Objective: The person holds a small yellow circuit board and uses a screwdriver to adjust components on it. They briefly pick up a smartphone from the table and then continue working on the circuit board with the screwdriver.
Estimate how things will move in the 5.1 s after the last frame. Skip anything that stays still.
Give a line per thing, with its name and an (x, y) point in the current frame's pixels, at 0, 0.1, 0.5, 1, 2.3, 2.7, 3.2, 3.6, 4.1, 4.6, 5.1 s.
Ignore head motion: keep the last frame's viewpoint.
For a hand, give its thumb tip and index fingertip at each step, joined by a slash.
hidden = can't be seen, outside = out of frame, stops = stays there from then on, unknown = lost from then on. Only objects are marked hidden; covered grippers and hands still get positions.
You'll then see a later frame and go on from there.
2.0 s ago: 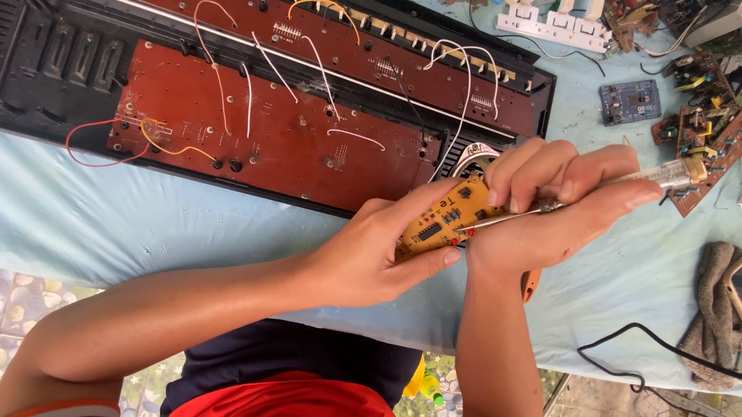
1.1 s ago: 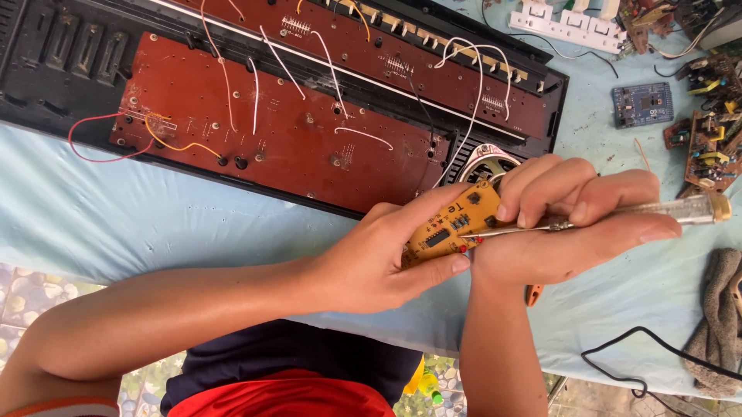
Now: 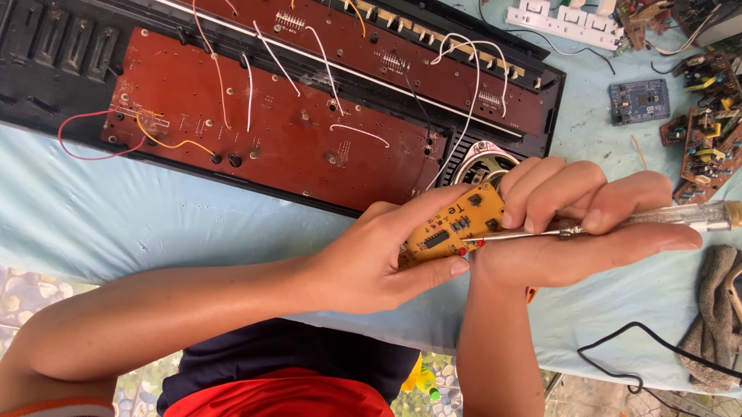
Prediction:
small yellow circuit board: (453, 227) (453, 226) (451, 224) (451, 224) (441, 254) (435, 231) (435, 231) (437, 233) (441, 221) (445, 218) (446, 218)
clear-handled tester screwdriver: (603, 227) (602, 230) (601, 242) (597, 226) (549, 181) (529, 181) (532, 183) (534, 184) (578, 221) (566, 203) (567, 209)
left hand: (462, 266)/(473, 187) (461, 265)/(474, 187) (461, 259)/(471, 186) (459, 260)/(475, 188) (427, 277)/(464, 227) (446, 263)/(450, 198) (447, 261)/(451, 198) (449, 263)/(451, 203) (449, 251)/(446, 190) (452, 241)/(447, 185) (452, 241)/(448, 185)
right hand: (680, 244)/(593, 208) (674, 247)/(587, 215) (666, 268)/(593, 221) (665, 238)/(587, 211) (597, 150)/(523, 184) (558, 157)/(510, 183) (558, 149)/(514, 188) (567, 150)/(518, 190) (640, 203)/(570, 205) (608, 176)/(556, 193) (612, 183)/(562, 199)

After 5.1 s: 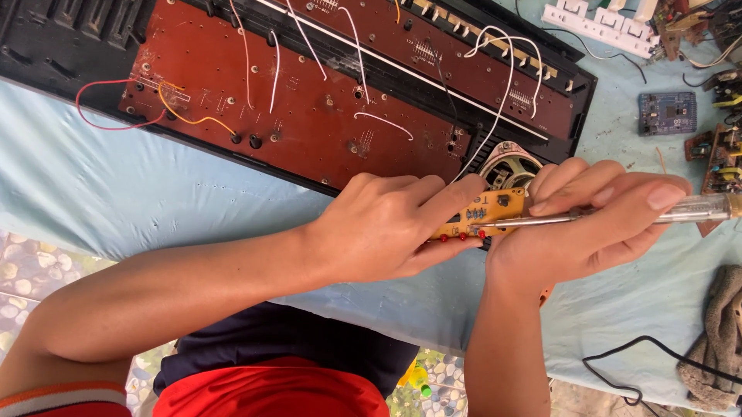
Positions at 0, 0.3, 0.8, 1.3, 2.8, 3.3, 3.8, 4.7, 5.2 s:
small yellow circuit board: (470, 215) (469, 216) (474, 212) (476, 217) (476, 215) (473, 211) (465, 175) (453, 151) (508, 124)
clear-handled tester screwdriver: (607, 215) (604, 208) (618, 232) (616, 227) (612, 238) (620, 233) (636, 206) (533, 175) (565, 189)
left hand: (473, 240)/(475, 182) (472, 238)/(475, 183) (480, 237)/(480, 178) (478, 242)/(480, 184) (478, 240)/(479, 180) (482, 236)/(477, 174) (456, 191)/(451, 158) (429, 147)/(448, 138) (207, 83)/outside
right hand: (666, 191)/(600, 205) (652, 177)/(588, 196) (705, 227)/(615, 227) (681, 216)/(610, 216) (679, 222)/(613, 224) (683, 229)/(614, 210) (664, 185)/(596, 177) (499, 155)/(476, 153) (521, 159)/(518, 161)

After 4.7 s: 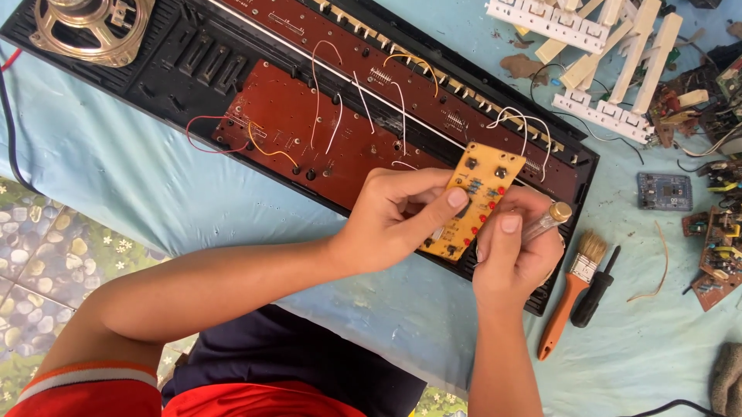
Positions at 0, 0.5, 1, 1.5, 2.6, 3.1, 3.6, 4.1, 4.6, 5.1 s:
small yellow circuit board: (473, 202) (519, 186) (457, 196) (436, 219) (389, 207) (372, 194) (363, 176) (356, 177) (354, 180) (360, 188)
clear-handled tester screwdriver: (538, 228) (565, 243) (516, 255) (507, 260) (478, 233) (451, 209) (451, 209) (429, 214) (424, 209) (430, 219)
left hand: (455, 196)/(470, 191) (320, 134)/(457, 73) (311, 133)/(450, 71) (394, 195)/(468, 141) (316, 139)/(399, 165) (285, 130)/(379, 146) (266, 108)/(368, 122) (261, 118)/(367, 129) (259, 129)/(367, 133) (277, 140)/(384, 127)
right hand: (511, 209)/(491, 206) (528, 214)/(526, 217) (478, 218)/(483, 215) (465, 229)/(467, 225) (464, 248)/(502, 222) (453, 226)/(460, 213) (447, 221)/(464, 203) (427, 224)/(438, 210) (424, 221)/(431, 211) (416, 223)/(431, 202)

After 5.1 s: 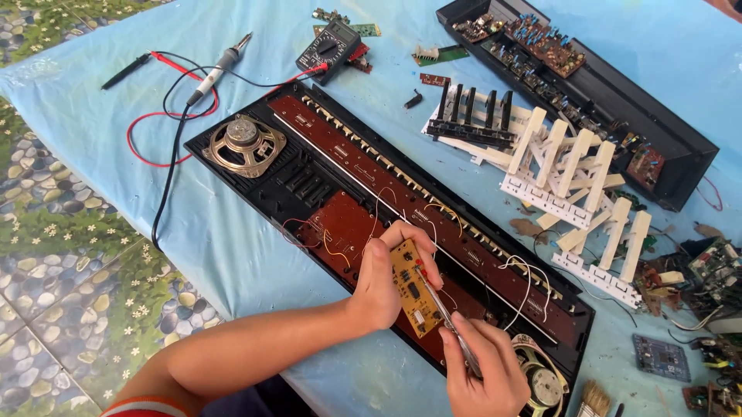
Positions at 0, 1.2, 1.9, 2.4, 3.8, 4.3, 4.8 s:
left hand: (375, 247)/(434, 252) (384, 254)/(434, 269) (383, 250)/(430, 266) (383, 245)/(432, 265) (388, 233)/(434, 261) (383, 240)/(432, 264) (384, 247)/(432, 267)

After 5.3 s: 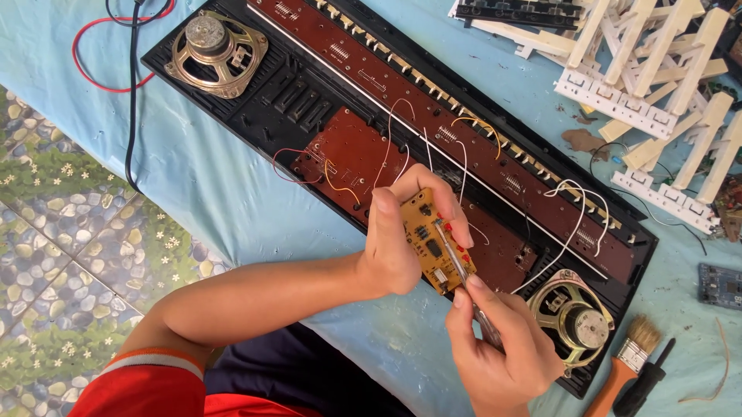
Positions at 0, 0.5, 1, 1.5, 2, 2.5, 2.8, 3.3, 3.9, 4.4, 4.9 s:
small yellow circuit board: (436, 241) (437, 239) (435, 240) (438, 243) (441, 243) (441, 242) (444, 244) (448, 247) (446, 253) (457, 271) (457, 274)
clear-handled tester screwdriver: (471, 287) (471, 286) (473, 280) (479, 278) (477, 279) (474, 278) (473, 277) (480, 274) (492, 279) (528, 265) (596, 284)
left hand: (382, 195)/(449, 213) (386, 197)/(450, 214) (386, 198)/(451, 215) (389, 195)/(455, 214) (397, 214)/(457, 222) (398, 209)/(455, 221) (403, 204)/(457, 221) (404, 207)/(463, 224) (386, 191)/(452, 220) (434, 191)/(472, 231) (447, 194)/(485, 232)
right hand: (466, 290)/(478, 287) (468, 289)/(479, 285) (472, 287)/(478, 276) (470, 283)/(489, 275) (473, 284)/(483, 271) (471, 282)/(477, 271) (466, 279)/(483, 270) (474, 277)/(482, 266) (495, 283)/(497, 270) (524, 281)/(542, 283) (633, 314)/(619, 282)

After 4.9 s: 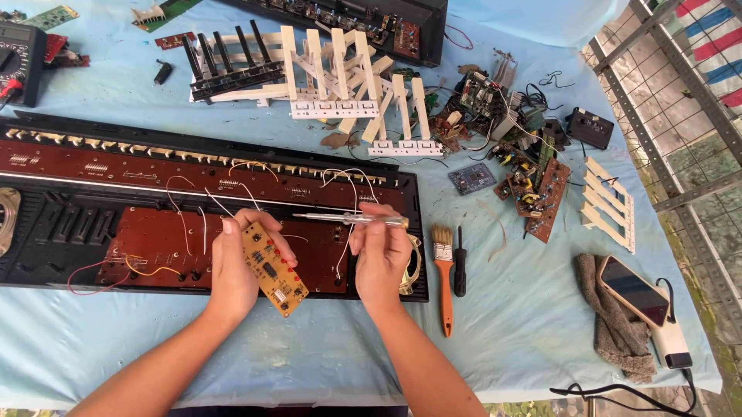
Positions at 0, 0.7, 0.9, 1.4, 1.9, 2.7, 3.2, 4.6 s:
small yellow circuit board: (272, 268) (311, 315) (311, 317) (304, 311) (306, 309) (304, 308) (306, 306) (289, 304)
clear-handled tester screwdriver: (351, 218) (357, 252) (350, 240) (332, 231) (341, 237) (358, 237) (364, 244) (330, 233)
left hand: (221, 218)/(277, 229) (304, 250)/(336, 294) (303, 251)/(337, 304) (290, 246)/(331, 304) (289, 245)/(332, 293) (289, 248)/(336, 261) (295, 249)/(332, 285) (288, 244)/(314, 299)
right hand: (377, 221)/(363, 208) (387, 219)/(366, 202) (379, 209)/(357, 193) (335, 204)/(332, 181) (360, 212)/(350, 182) (352, 239)/(346, 212) (402, 237)/(374, 209) (338, 208)/(326, 200)

